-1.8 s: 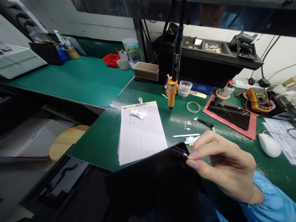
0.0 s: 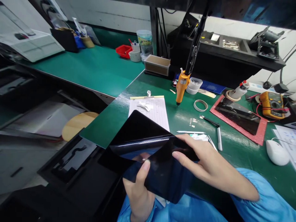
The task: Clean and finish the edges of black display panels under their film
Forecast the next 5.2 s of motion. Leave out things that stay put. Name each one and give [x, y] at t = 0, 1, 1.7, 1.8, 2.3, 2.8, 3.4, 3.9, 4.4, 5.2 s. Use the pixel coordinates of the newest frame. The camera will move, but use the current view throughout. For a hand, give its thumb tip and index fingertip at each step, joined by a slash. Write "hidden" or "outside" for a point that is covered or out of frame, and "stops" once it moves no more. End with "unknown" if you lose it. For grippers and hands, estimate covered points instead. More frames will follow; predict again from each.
black display panel with clear film: [150, 157] [169, 157] [167, 150] [169, 146] [174, 143] [175, 143] [143, 141] [150, 147] [185, 161] [196, 184]
white wiping cloth: [200, 138] [200, 138] [200, 138] [200, 138] [200, 138] [200, 138] [200, 138] [199, 140] [199, 143] [198, 152]
right hand: [172, 153]/[167, 140] [183, 164]/[171, 151] [172, 156]/[175, 135] [168, 151]/[174, 128] [163, 147]/[173, 119] [163, 149]/[172, 119] [198, 119]/[198, 118] [186, 133]/[195, 136] unknown

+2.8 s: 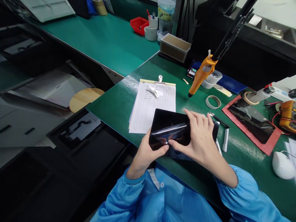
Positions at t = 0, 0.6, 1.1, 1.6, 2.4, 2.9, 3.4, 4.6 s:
black display panel with clear film: [180, 134] [148, 126] [155, 134] [190, 154] [195, 178] [196, 176] [194, 173] hidden
white wiping cloth: [205, 134] [205, 134] [206, 137] [207, 140] [209, 149] [207, 144] [201, 146] [214, 146]
left hand: [171, 145]/[166, 128] [147, 137]/[135, 133] [145, 147]/[134, 142] [168, 167]/[163, 165] [182, 189]/[190, 169] [184, 185]/[191, 169] [182, 181]/[190, 167] unknown
right hand: [167, 138]/[182, 110] [213, 114]/[212, 114] [193, 128]/[201, 132] unknown

